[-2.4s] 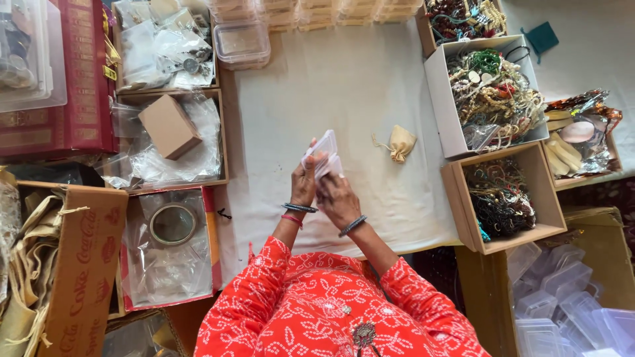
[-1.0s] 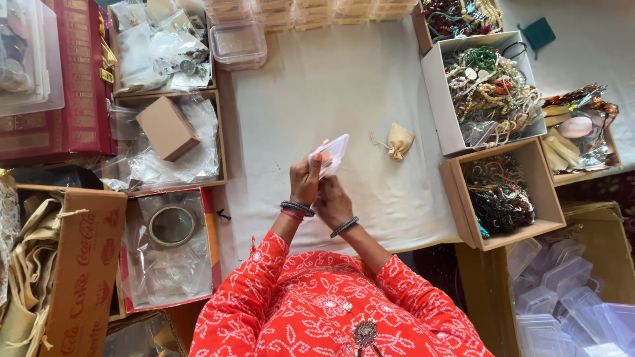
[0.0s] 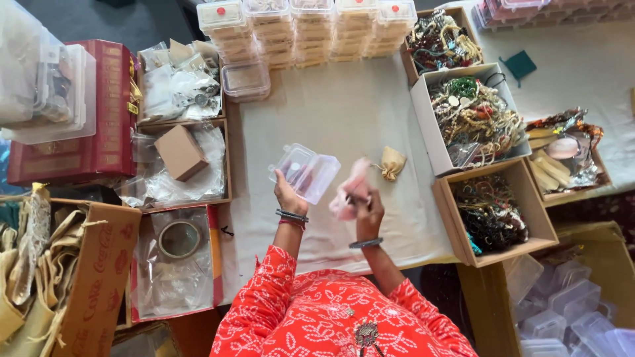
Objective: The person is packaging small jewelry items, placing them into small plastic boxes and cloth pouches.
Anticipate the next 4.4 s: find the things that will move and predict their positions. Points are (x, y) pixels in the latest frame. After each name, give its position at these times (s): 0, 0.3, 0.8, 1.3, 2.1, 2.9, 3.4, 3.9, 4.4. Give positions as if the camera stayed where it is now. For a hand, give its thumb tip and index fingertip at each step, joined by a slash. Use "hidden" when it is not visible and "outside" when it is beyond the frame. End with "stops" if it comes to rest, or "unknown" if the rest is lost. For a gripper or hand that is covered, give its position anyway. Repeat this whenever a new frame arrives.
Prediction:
small clear plastic box with red sticker: (307, 173) (320, 179) (312, 166) (322, 175) (314, 183) (321, 178) (327, 178) stops
pink wiping cloth: (351, 190) (346, 176) (329, 204) (332, 182) (334, 162) (349, 213) (311, 182) (307, 185) (307, 186)
left hand: (277, 170)/(291, 162) (290, 171)/(305, 163) (293, 174)/(304, 166) (317, 179)/(328, 178) (313, 192)/(318, 180) (324, 200)/(296, 174) (319, 200)/(301, 175) (313, 203)/(295, 174) (313, 203)/(294, 174)
right hand: (358, 198)/(355, 192) (360, 167)/(350, 160) (336, 188)/(321, 183) (335, 197)/(329, 185) (336, 179)/(336, 163) (354, 224)/(353, 206) (313, 188)/(314, 176) (308, 193)/(305, 188) (311, 197)/(305, 190)

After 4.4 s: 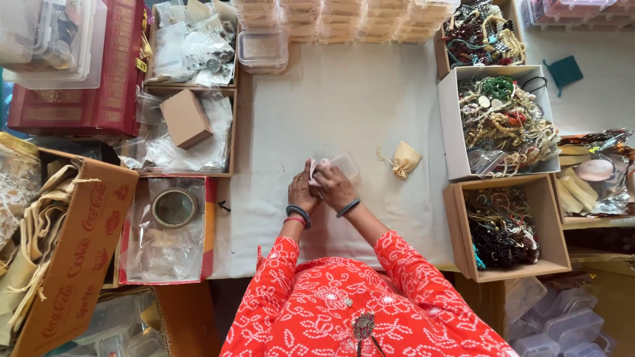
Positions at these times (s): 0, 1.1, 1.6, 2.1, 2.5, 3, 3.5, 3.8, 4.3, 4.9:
small clear plastic box with red sticker: (339, 168) (338, 169) (338, 168) (333, 172) (331, 171) (332, 172) (330, 174) (336, 172) (338, 163) (346, 182)
pink wiping cloth: (319, 171) (323, 175) (328, 176) (341, 166) (339, 155) (335, 155) (327, 160) (349, 165) (379, 168) (361, 162)
left hand: (322, 189)/(306, 157) (323, 188)/(307, 157) (328, 190)/(308, 156) (330, 191)/(309, 156) (331, 193)/(308, 156) (332, 194)/(310, 157) (332, 193)/(313, 162) (333, 193)/(317, 161) (323, 174)/(327, 175) (332, 185)/(348, 194)
right hand: (321, 182)/(316, 175) (324, 186)/(318, 177) (335, 185)/(330, 173) (340, 176)/(337, 165) (338, 165)/(337, 156) (335, 163)/(334, 156) (329, 171)/(328, 163) (349, 177)/(347, 163) (377, 168)/(380, 160) (362, 162)/(365, 162)

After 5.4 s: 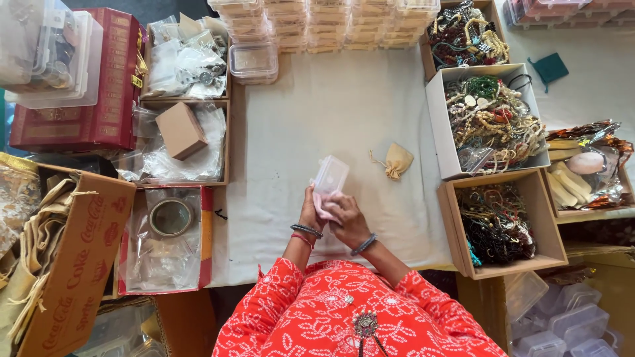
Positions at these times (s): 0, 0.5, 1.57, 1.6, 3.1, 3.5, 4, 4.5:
pink wiping cloth: (326, 206) (337, 184) (316, 164) (321, 161) (405, 207) stops
left hand: (310, 183)/(331, 184) (316, 176)/(335, 178) (320, 193)/(308, 171) (322, 194)/(308, 170) (340, 190)/(331, 174) (306, 164)/(314, 172) (325, 185)/(324, 173) (321, 191)/(322, 182)
right hand: (334, 215)/(331, 200) (335, 198)/(331, 183) (314, 179)/(313, 162) (319, 175)/(318, 159) (356, 178)/(358, 167) (353, 191)/(351, 179) (359, 182)/(364, 178) (397, 167)/(401, 158)

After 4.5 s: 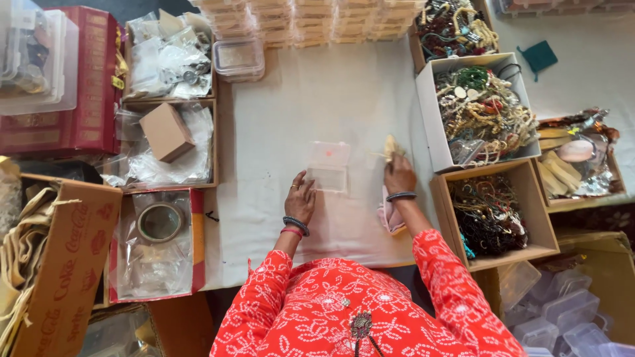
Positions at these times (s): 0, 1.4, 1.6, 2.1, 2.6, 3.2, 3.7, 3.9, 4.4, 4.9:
beige drawstring pouch: (391, 148) (333, 178) (335, 178) (333, 178) (328, 176) (329, 178) (323, 177) stops
left hand: (313, 191)/(314, 181) (324, 197)/(324, 178) (322, 196)/(324, 177) (320, 197)/(324, 179) (324, 201)/(320, 177) (320, 195)/(309, 176) (315, 192)/(307, 173) (315, 194)/(307, 172) (314, 194)/(306, 172) (308, 182)/(300, 168)
right hand: (389, 163)/(392, 153) (355, 185)/(356, 179) (340, 192)/(344, 198) (343, 179)/(338, 175) (329, 193)/(327, 175) (351, 175)/(356, 167) (336, 178)/(335, 169) (332, 177)/(331, 173) (340, 153)/(351, 133) (335, 186)/(334, 179)

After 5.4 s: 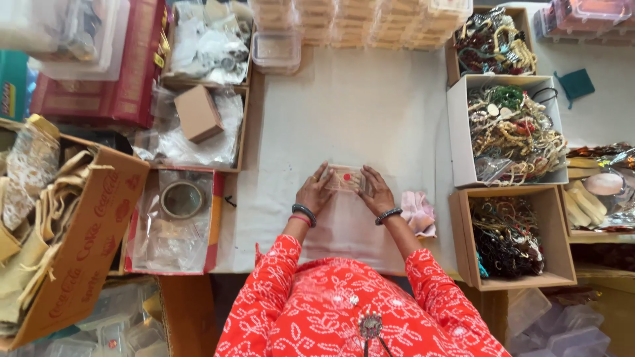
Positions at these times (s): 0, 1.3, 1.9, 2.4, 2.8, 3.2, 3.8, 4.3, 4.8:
small clear plastic box with red sticker: (345, 178) (474, 32) outside outside outside outside hidden hidden hidden
beige drawstring pouch: (344, 179) (473, 35) outside outside outside outside hidden hidden hidden
dark corded bracelet with silver charm: hidden hidden hidden hidden hidden hidden (544, 230) (538, 234) (591, 245)
left hand: (332, 191)/(332, 168) (327, 172)/(312, 157) (328, 176)/(311, 156) (328, 174)/(312, 158) (329, 177)/(313, 161) (323, 184)/(316, 171) (329, 193)/(335, 191) (330, 198)/(334, 195) (331, 198)/(336, 194)
right hand: (355, 188)/(362, 167) (486, 50)/(489, 48) outside (480, 24)/(480, 25) (415, 188)/(426, 176) (423, 223)/(434, 205) (551, 231)/(553, 227) (541, 238)/(549, 238) (628, 235)/(631, 234)

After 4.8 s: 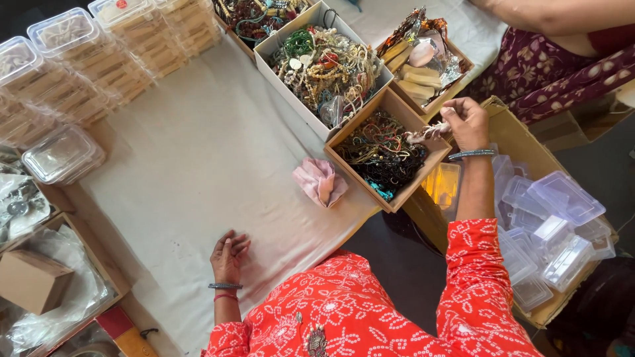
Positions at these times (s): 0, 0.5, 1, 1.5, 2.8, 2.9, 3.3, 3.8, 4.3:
pink wiping cloth: (319, 181) (319, 181) (319, 181) (319, 181) (319, 181) (319, 181) (319, 181) (313, 179) (245, 204)
dark corded bracelet with silver charm: (429, 132) (425, 120) (397, 143) hidden hidden hidden hidden hidden hidden
cream thread cord: hidden hidden hidden hidden (420, 114) (396, 129) (254, 202) (240, 216) (212, 220)
left hand: (227, 239)/(232, 230) (228, 238)/(233, 230) (227, 240)/(232, 232) (226, 240)/(231, 232) (226, 241)/(231, 233) (225, 241)/(230, 232) (216, 244)/(221, 237) (203, 249)/(208, 243) (235, 245)/(221, 230)
right hand: (443, 109)/(445, 107) (453, 103)/(451, 100) (405, 137)/(403, 133) (367, 139)/(365, 130) (436, 91)/(445, 89) (407, 107)/(412, 104) (293, 179)/(289, 170) (308, 204)/(308, 181) (250, 217)/(241, 207)

